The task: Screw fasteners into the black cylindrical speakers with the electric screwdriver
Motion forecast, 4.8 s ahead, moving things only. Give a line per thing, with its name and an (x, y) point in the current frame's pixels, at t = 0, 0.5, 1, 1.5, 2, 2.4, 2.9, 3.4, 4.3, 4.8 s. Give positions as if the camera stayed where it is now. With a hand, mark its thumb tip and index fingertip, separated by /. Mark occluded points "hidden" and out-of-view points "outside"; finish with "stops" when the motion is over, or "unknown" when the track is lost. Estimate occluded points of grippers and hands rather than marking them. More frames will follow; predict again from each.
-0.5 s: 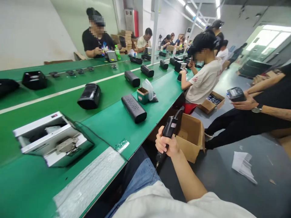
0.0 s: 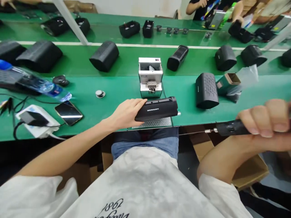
black electric screwdriver: (236, 114) (211, 71) (165, 20) (157, 47) (133, 58) (111, 68) (117, 66) (163, 32) (163, 68) (128, 57)
black cylindrical speaker: (156, 110) (149, 115) (141, 109) (123, 108) (115, 113) (104, 111) (108, 107) (136, 109) (138, 108) (133, 107)
left hand: (143, 121)/(147, 102) (143, 130)/(148, 114) (143, 131)/(136, 105) (145, 131)/(135, 104) (145, 132)/(137, 105) (144, 130)/(139, 108) (144, 129)/(139, 108) (144, 130)/(137, 105) stops

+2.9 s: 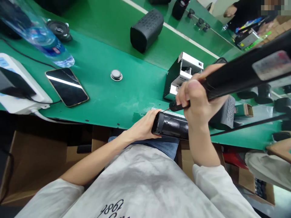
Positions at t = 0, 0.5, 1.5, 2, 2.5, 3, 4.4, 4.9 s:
black electric screwdriver: (225, 82) outside (273, 108) (267, 85) (262, 83) outside outside (290, 89)
right hand: (187, 84)/(196, 79) (286, 42)/outside outside (226, 77)/(243, 75) (209, 89)/(214, 93) outside/(275, 67) outside unknown

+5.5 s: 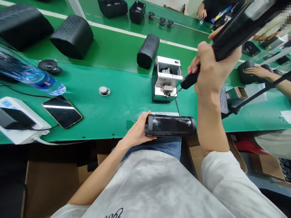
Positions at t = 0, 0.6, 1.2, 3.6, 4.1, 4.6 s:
black electric screwdriver: (227, 41) (247, 92) (225, 95) (259, 93) (279, 87) outside
left hand: (155, 137)/(152, 111) (155, 137)/(152, 111) (157, 138)/(153, 113) (156, 146)/(152, 116) unknown
right hand: (207, 32)/(216, 38) (254, 70)/(263, 57) (211, 93)/(226, 86) (240, 77)/(241, 85) unknown

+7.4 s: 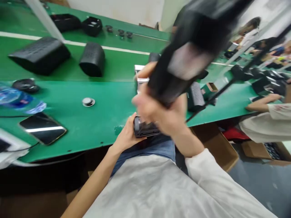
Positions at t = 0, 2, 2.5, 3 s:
black electric screwdriver: (180, 67) hidden (173, 119) (190, 77)
black cylindrical speaker: (152, 127) (145, 126) (142, 126) (157, 124)
left hand: (148, 135)/(140, 111) (142, 134)/(134, 112) (141, 134)/(138, 116) (145, 138)/(135, 112)

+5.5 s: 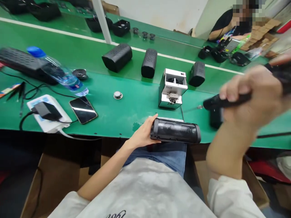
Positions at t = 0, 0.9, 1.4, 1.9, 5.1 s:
black electric screwdriver: (252, 94) (274, 123) outside (262, 145) outside
black cylindrical speaker: (176, 131) (173, 130) (172, 130) (173, 131) (196, 72)
right hand: (247, 72)/(270, 63) outside/(290, 107) (280, 136)/outside (237, 138)/(257, 139) outside/(284, 180)

